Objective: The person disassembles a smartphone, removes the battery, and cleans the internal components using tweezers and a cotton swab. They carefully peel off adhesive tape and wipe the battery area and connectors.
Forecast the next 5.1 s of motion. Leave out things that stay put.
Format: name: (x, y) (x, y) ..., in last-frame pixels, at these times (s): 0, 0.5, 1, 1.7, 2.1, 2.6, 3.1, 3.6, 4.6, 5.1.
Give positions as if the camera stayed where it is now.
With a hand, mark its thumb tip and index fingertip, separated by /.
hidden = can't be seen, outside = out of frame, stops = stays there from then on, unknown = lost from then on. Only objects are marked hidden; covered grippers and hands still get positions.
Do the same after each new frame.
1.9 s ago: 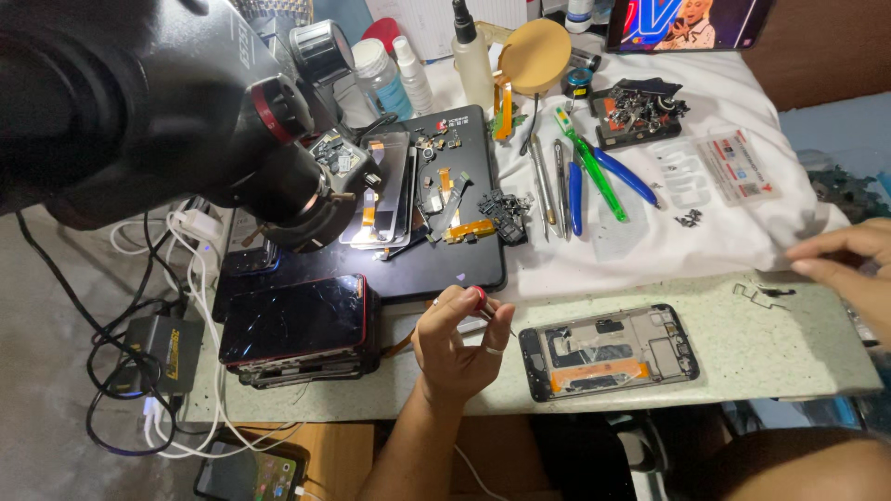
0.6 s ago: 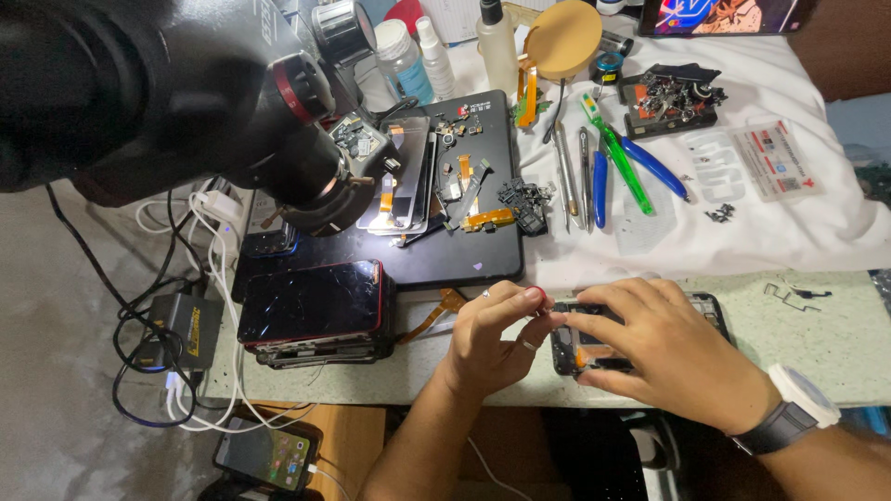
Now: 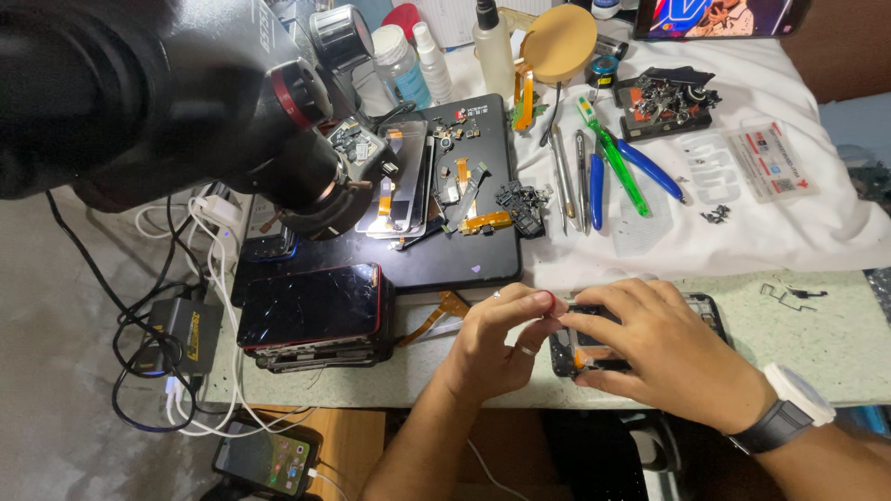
precision screwdriver with red cap: (550, 309) (559, 307) (561, 309) (548, 304) (546, 302) (555, 310) (560, 309) (565, 299) (557, 305) (541, 303)
left hand: (555, 319)/(544, 294) (558, 323)/(554, 294) (565, 324)/(561, 298) (563, 317)/(547, 288) (562, 321)/(545, 291) (581, 329)/(565, 293) (565, 320)/(558, 291) (569, 324)/(561, 290) (576, 320)/(557, 289) (568, 320)/(528, 290)
right hand: (584, 378)/(564, 317) (573, 366)/(568, 319) (568, 339)/(554, 305) stops

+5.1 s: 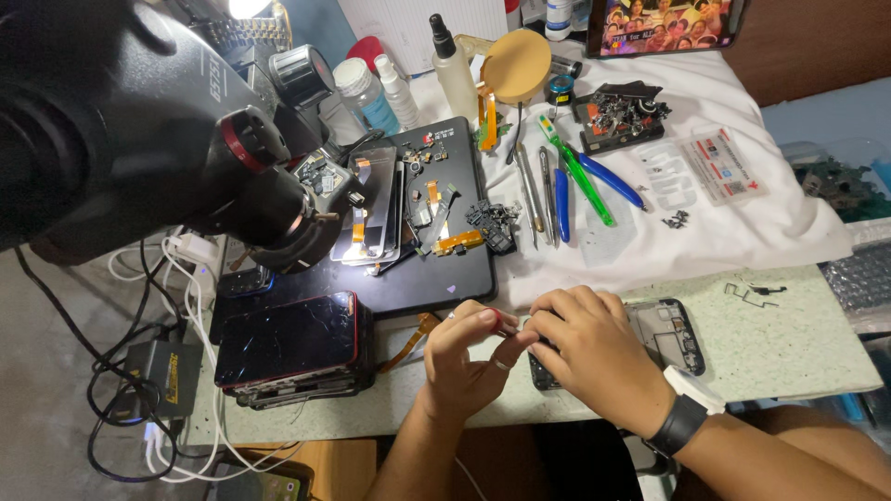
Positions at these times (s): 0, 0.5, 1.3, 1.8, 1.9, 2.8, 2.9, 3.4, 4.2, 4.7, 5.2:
precision screwdriver with red cap: (504, 324) (478, 322) (462, 321) (468, 318) (468, 319) (505, 332) (506, 331) (513, 330) (520, 329) (529, 336) (527, 332)
opened smartphone frame with orange flex cable: (615, 345) (615, 343) (605, 345) (605, 345) (605, 345) (597, 341) (597, 341) (597, 340) (602, 341) (612, 338) (617, 339)
left hand: (533, 338)/(488, 313) (513, 333)/(454, 314) (501, 328)/(437, 320) (506, 328)/(446, 315) (505, 326)/(445, 314) (529, 347)/(492, 318) (531, 346)/(497, 318) (532, 345)/(505, 318) (531, 345)/(516, 319) (533, 343)/(524, 327) (537, 346)/(518, 322)
right hand: (533, 351)/(533, 332) (530, 339)/(533, 327) (611, 228)/(613, 224) (592, 238)/(593, 238) (595, 236)/(593, 236) (546, 388)/(530, 328) (545, 386)/(529, 327) (544, 384)/(528, 325) (548, 386)/(530, 323) (538, 365)/(550, 348) (538, 359)/(541, 346)

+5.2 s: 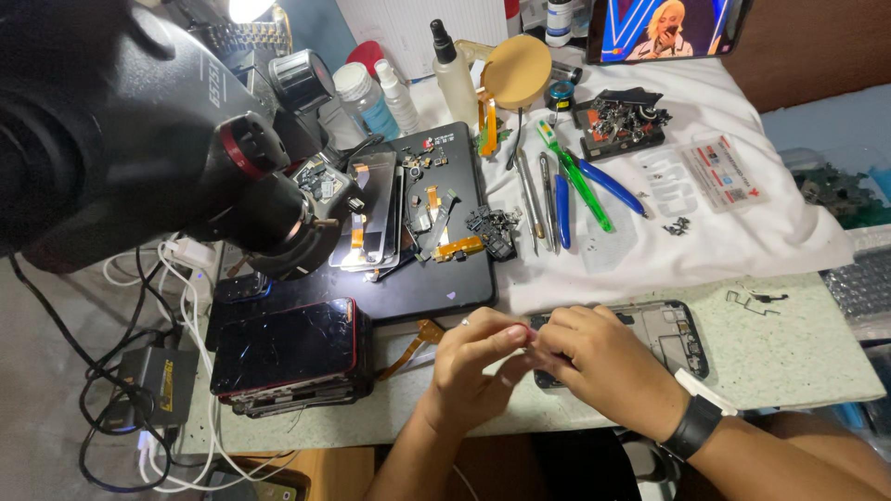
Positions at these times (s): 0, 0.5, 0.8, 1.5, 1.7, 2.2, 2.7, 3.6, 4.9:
precision screwdriver with red cap: (528, 338) (521, 341) (523, 345) (527, 332) (528, 340) (525, 336) (532, 342) (523, 343) (492, 340)
left hand: (538, 352)/(519, 329) (550, 354)/(525, 323) (552, 360)/(523, 330) (536, 355)/(516, 328) (546, 354)/(520, 325) (550, 356)/(522, 323) (549, 356)/(527, 326) (541, 355)/(520, 326) (519, 345)/(476, 329)
right hand: (539, 365)/(542, 351) (538, 363)/(542, 353) (540, 366)/(545, 355) (537, 362)/(546, 352) (543, 363)/(549, 354) (539, 364)/(548, 354) (541, 366)/(548, 355) (543, 364)/(546, 350) (536, 362)/(522, 346)

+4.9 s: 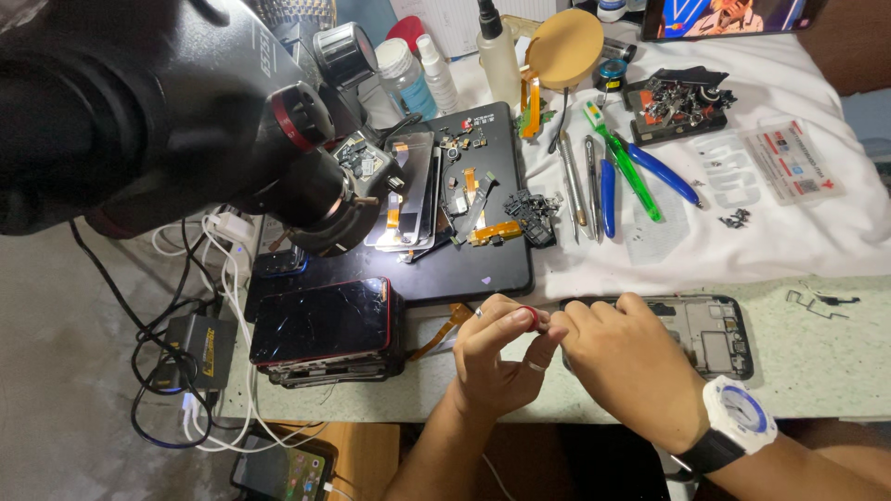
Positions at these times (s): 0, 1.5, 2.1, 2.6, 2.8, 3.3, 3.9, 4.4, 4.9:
precision screwdriver with red cap: (537, 321) (498, 314) (497, 313) (498, 311) (498, 315) (500, 314) (506, 307) (562, 324) (574, 325)
left hand: (564, 329)/(523, 310) (537, 321)/(474, 311) (535, 321)/(475, 309) (537, 319)/(474, 309) (538, 321)/(475, 311) (538, 318)/(478, 308) (542, 316)/(487, 304) (574, 340)/(550, 313) (583, 339)/(566, 313)
right hand: (576, 348)/(562, 331) (585, 350)/(567, 335) (590, 340)/(571, 327) (577, 353)/(563, 335) (584, 347)/(567, 339) (660, 231)/(660, 225) (652, 227)/(649, 228) (597, 377)/(580, 328) (599, 375)/(581, 319)

